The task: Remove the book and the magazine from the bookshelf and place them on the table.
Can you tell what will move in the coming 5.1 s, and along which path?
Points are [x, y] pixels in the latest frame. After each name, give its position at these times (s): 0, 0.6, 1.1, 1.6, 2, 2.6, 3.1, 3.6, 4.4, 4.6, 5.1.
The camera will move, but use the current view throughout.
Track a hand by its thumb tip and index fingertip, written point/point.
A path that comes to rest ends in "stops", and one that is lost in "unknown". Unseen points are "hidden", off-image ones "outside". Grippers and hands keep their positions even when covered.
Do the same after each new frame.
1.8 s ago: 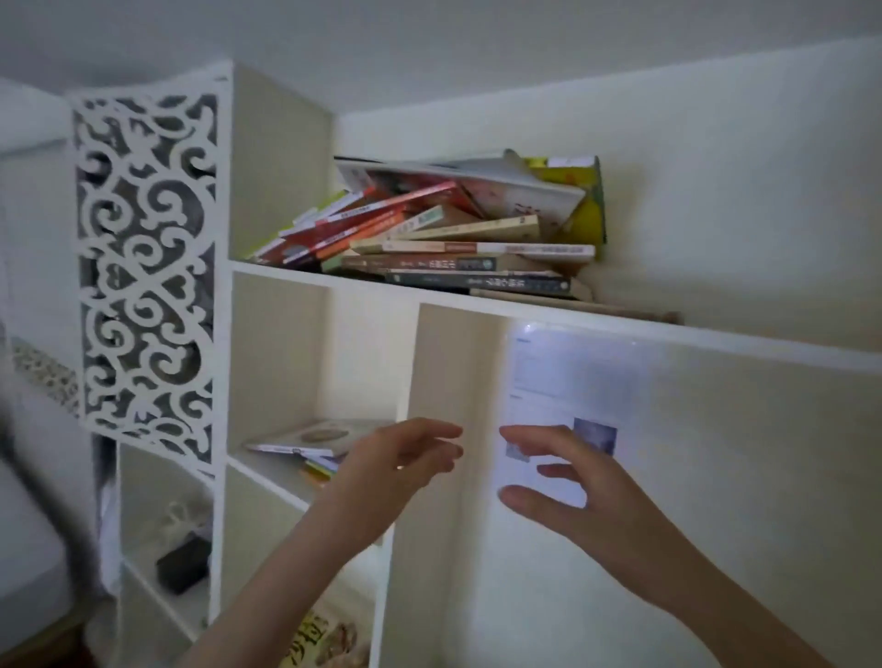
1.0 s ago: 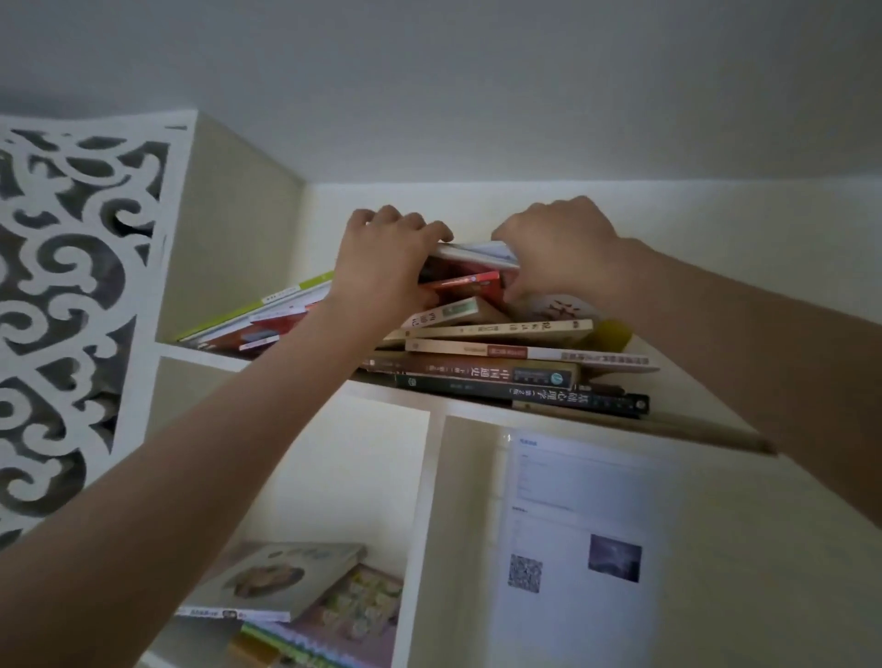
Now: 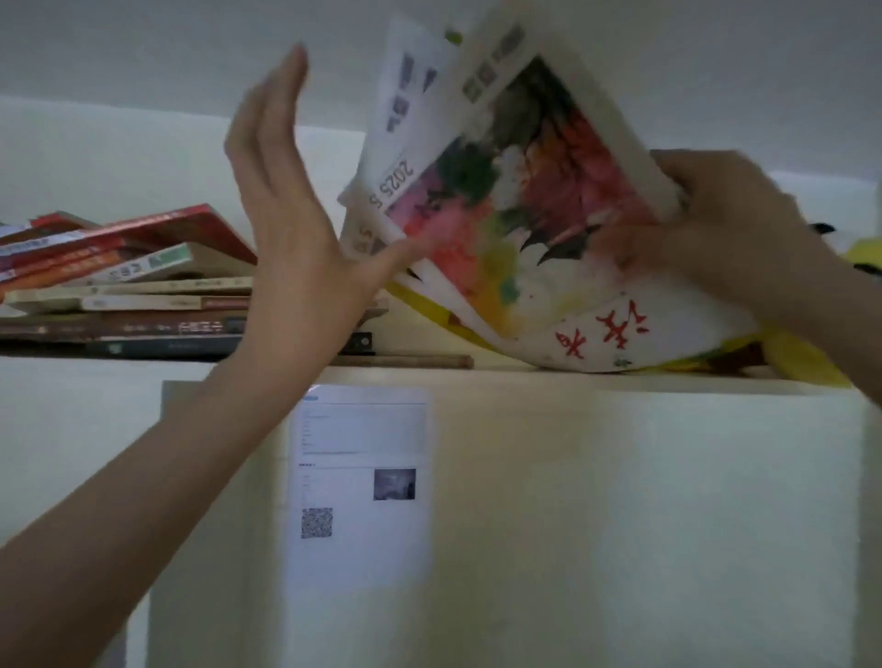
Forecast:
magazine stack with colorful watercolor cover: [531, 213] [744, 476] outside outside outside stops
book stack with plain yellow cover: [158, 317] [158, 317] [158, 317] [158, 317] [158, 317] [158, 317] [178, 317] [97, 317] [188, 330] [134, 342] [106, 453]
left hand: [453, 227]/[315, 86] [639, 435]/[558, 312] outside outside outside/[578, 627] [197, 333]/[202, 287] [202, 312]/[156, 242] [99, 251]/[147, 244] [109, 264]/[127, 265] outside/[98, 290] outside
right hand: [584, 236]/[600, 211] [862, 480]/[831, 433] outside outside outside/[624, 635] [237, 346]/[243, 222] [243, 324]/[210, 265] [200, 357]/[179, 334] [267, 280]/[276, 292] [226, 283]/[255, 267] [219, 380]/[239, 300]

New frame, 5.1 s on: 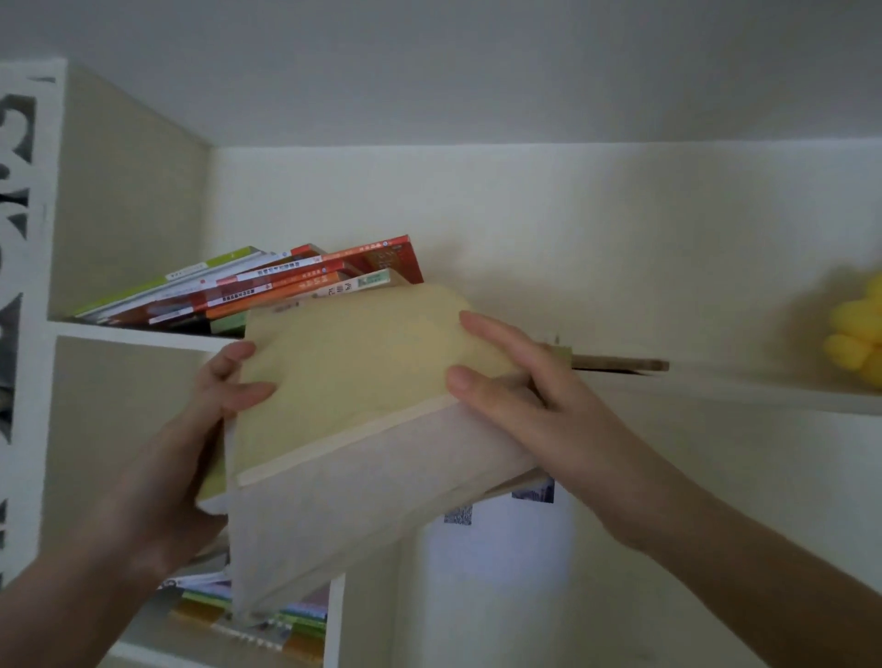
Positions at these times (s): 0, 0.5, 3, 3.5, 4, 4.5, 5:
book stack with plain yellow cover: [372, 420] [385, 435] outside outside outside hidden hidden
thin brown notebook: [606, 364] [606, 364] [606, 364] [606, 364] [606, 364] [606, 364] [545, 373]
left hand: [264, 384]/[256, 355] [325, 373]/[248, 359] outside outside outside [479, 571]/[493, 534] [524, 463]/[496, 397]
right hand: [454, 370]/[457, 303] [551, 307]/[537, 289] outside outside outside [541, 516]/[523, 484] [634, 397]/[612, 384]

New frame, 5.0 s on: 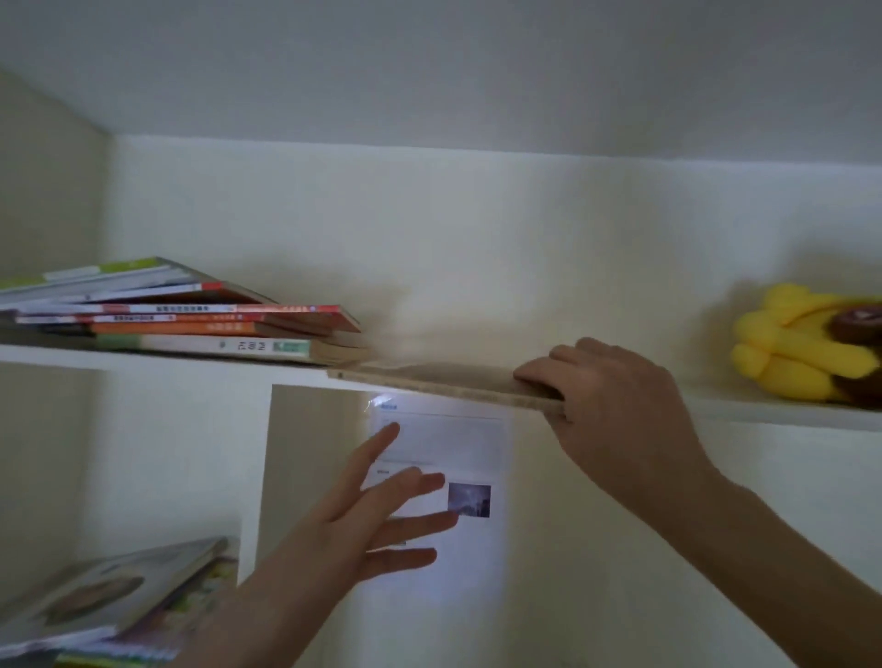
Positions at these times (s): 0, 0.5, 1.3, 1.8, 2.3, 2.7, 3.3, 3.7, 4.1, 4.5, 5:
thin brown notebook: [455, 383] [455, 620] outside outside hidden hidden hidden hidden hidden hidden hidden
book stack with green tree cover: [172, 292] [172, 292] [172, 292] [172, 292] [172, 292] [139, 289] [104, 290] [197, 335] [201, 350] [166, 410] [129, 520]
left hand: [425, 484]/[411, 408] outside/[420, 568] outside [383, 665]/[406, 642] [239, 349]/[255, 329] [161, 329]/[118, 304] [56, 229]/outside [39, 276]/[4, 277] [32, 294]/[44, 284] outside/[3, 303] outside
right hand: [553, 403]/[531, 390] [496, 624]/[498, 504] outside outside/[419, 649] [261, 359]/[272, 268] [215, 322]/[190, 235] [127, 296]/[127, 284] [39, 429]/[43, 386] [195, 266]/[229, 258] [173, 333]/[203, 269] [270, 577]/[272, 446]

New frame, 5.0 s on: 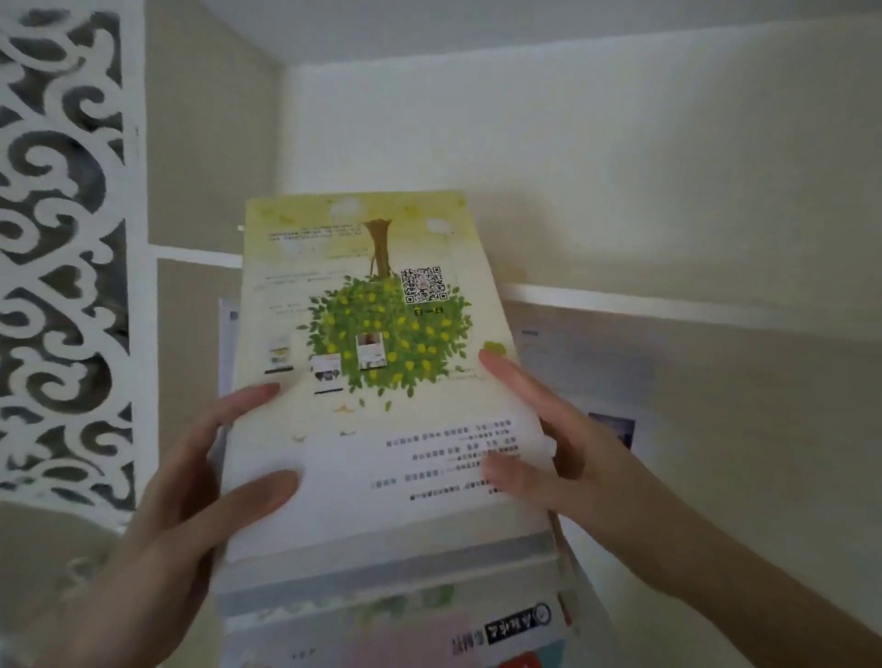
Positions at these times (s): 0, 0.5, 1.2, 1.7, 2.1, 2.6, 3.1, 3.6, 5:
book stack with green tree cover: [379, 399] outside outside outside stops
book stack with orange lamp cover: [376, 260] [376, 260] [376, 260] [376, 260] [376, 260] [380, 261] [374, 269] [380, 410] outside
left hand: [286, 487]/[280, 401] outside outside [555, 495]/[560, 473] [412, 257]/[429, 251] [350, 285]/[344, 272] [393, 218]/[390, 228] [362, 488]/[326, 381] outside
right hand: [489, 466]/[485, 352] outside outside [588, 533]/[580, 480] [430, 272]/[441, 170] [409, 275]/[401, 258] [423, 300]/[405, 272] [467, 383]/[465, 291] outside

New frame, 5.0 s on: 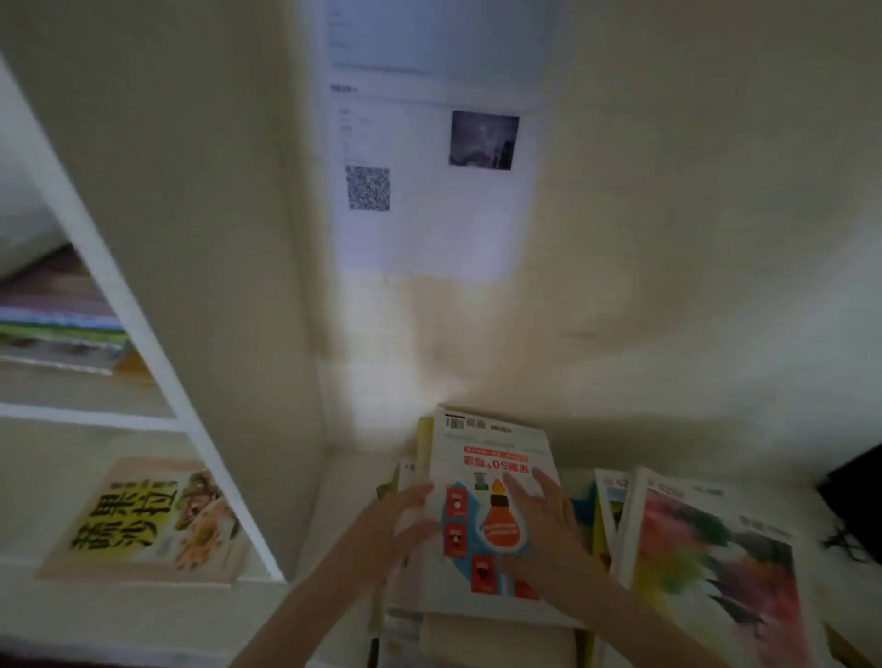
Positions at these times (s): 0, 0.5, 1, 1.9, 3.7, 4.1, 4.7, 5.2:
book stack with orange lamp cover: [489, 523] hidden hidden hidden [462, 487] stops
book stack with child's face cover: [55, 310] [55, 310] outside outside outside [148, 549] [538, 553] [560, 530]
left hand: [449, 526]/[440, 486] outside outside outside unknown
right hand: [484, 545]/[502, 463] outside [4, 339]/outside outside/[14, 289] outside unknown

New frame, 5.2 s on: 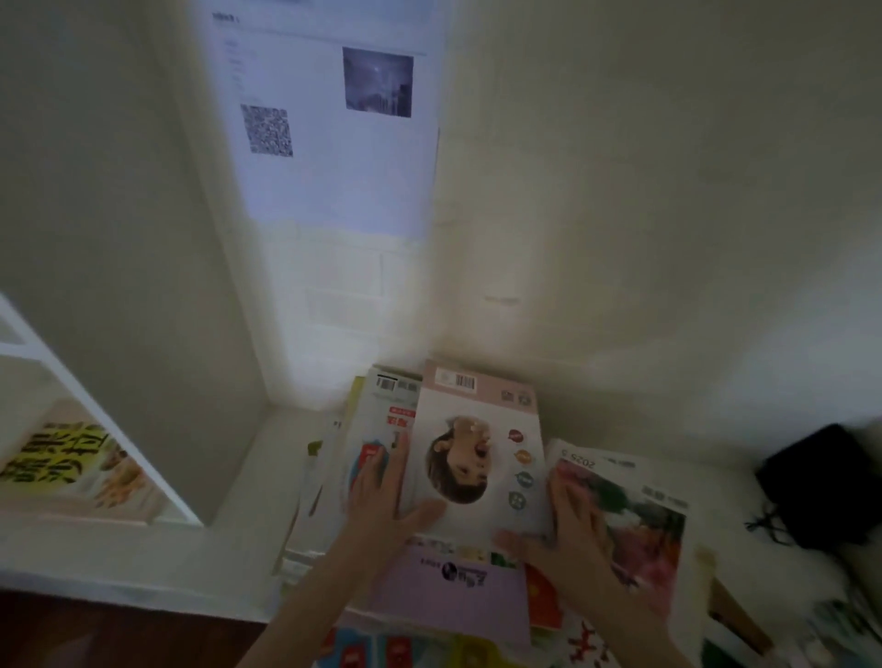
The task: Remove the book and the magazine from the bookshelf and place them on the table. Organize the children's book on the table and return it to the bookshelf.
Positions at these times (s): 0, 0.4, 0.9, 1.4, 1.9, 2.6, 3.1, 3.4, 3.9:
book stack with child's face cover: [466, 496] [465, 456] [465, 456] [465, 456] [465, 456] [465, 456] [465, 456] [465, 456] hidden
salad cookbook: [76, 466] [76, 466] [76, 466] [40, 506] outside [467, 650] [627, 591] [656, 552] hidden
left hand: [442, 498]/[392, 424] [189, 477]/[173, 415] outside [12, 564]/outside outside outside/[370, 485] [576, 578]/[560, 523] [663, 529]/[622, 452] unknown
right hand: [484, 525]/[556, 457] [234, 554]/[253, 447] [36, 558]/[46, 469] [49, 624]/[46, 558] outside [530, 643]/[599, 510] [655, 634]/[697, 573] [727, 577]/[727, 522] unknown

